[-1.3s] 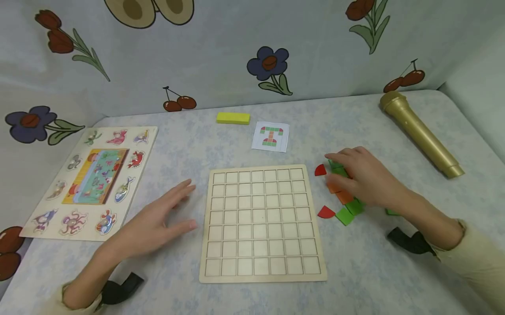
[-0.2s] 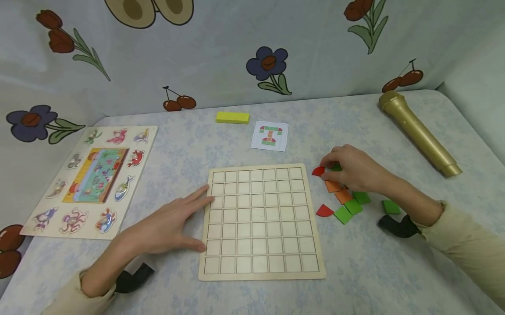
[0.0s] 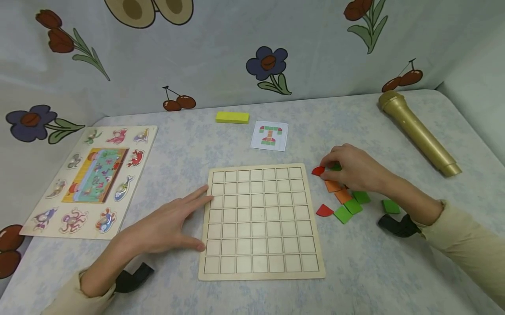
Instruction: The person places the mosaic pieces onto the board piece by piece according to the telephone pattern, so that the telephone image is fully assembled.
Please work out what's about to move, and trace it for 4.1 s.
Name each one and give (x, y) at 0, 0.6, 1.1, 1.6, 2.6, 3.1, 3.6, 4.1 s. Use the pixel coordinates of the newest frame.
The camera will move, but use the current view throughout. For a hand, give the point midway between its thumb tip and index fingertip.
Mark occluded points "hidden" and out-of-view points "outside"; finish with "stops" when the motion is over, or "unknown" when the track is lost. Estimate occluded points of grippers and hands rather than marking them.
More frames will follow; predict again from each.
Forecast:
red quarter-circle tile: (318, 171) (276, 172) (236, 183) (230, 188) stops
right hand: (325, 174) (283, 175) (242, 185) (235, 191) (236, 190) (246, 180) (299, 179) (335, 178)

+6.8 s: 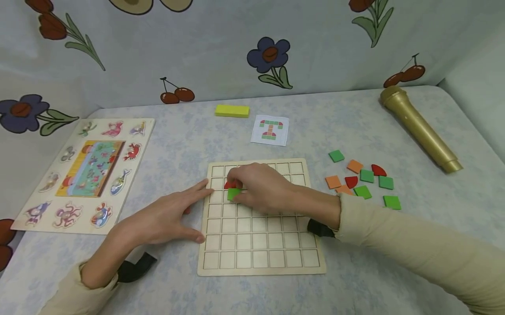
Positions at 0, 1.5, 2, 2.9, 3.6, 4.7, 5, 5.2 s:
dark green square tile: (336, 156) (336, 156) (336, 156) (335, 156) (334, 159) (250, 178) (243, 181) (242, 181)
right hand: (235, 195) (234, 197) (286, 182) (335, 159) (336, 161) (253, 176) (245, 179) (245, 180)

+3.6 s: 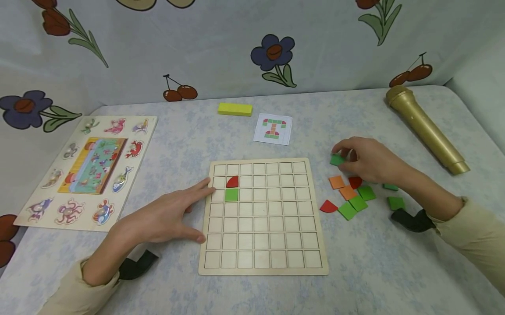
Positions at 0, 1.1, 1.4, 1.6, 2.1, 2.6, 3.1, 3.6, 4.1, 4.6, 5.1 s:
dark green square tile: (338, 159) (253, 178) (245, 180) stops
right hand: (340, 161) (255, 176) (248, 179) (247, 179) (250, 179) (249, 180) (254, 179) (304, 178) (370, 176) (377, 179) (375, 181)

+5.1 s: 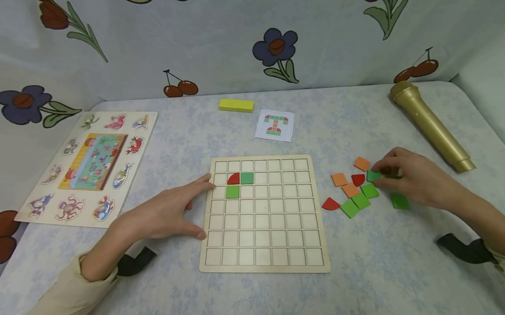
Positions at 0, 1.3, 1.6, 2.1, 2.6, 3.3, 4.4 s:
dark green square tile: (374, 176) (321, 170) (280, 176) (261, 176) stops
right hand: (378, 179) (326, 171) (284, 174) (263, 175) (263, 177) (287, 176) (399, 182)

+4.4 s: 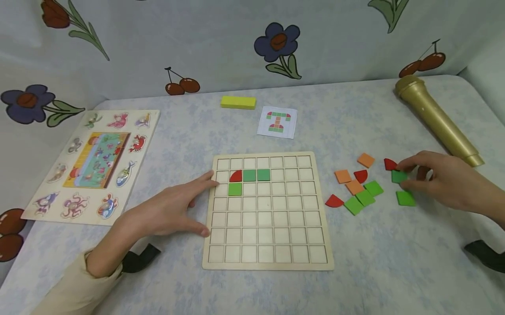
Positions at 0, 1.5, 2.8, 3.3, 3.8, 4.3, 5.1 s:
dark green square tile: (398, 177) (322, 168) (277, 175) stops
right hand: (404, 179) (328, 171) (282, 173) (282, 175) (312, 168) (387, 162) (394, 168)

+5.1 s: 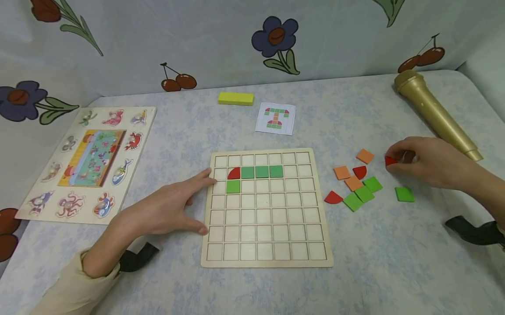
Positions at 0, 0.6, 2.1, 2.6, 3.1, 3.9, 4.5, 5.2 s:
red quarter-circle tile: (391, 161) (364, 161) (289, 170) stops
right hand: (393, 164) (366, 167) (293, 172) (293, 173) (296, 174) (340, 188) (361, 209) (363, 211)

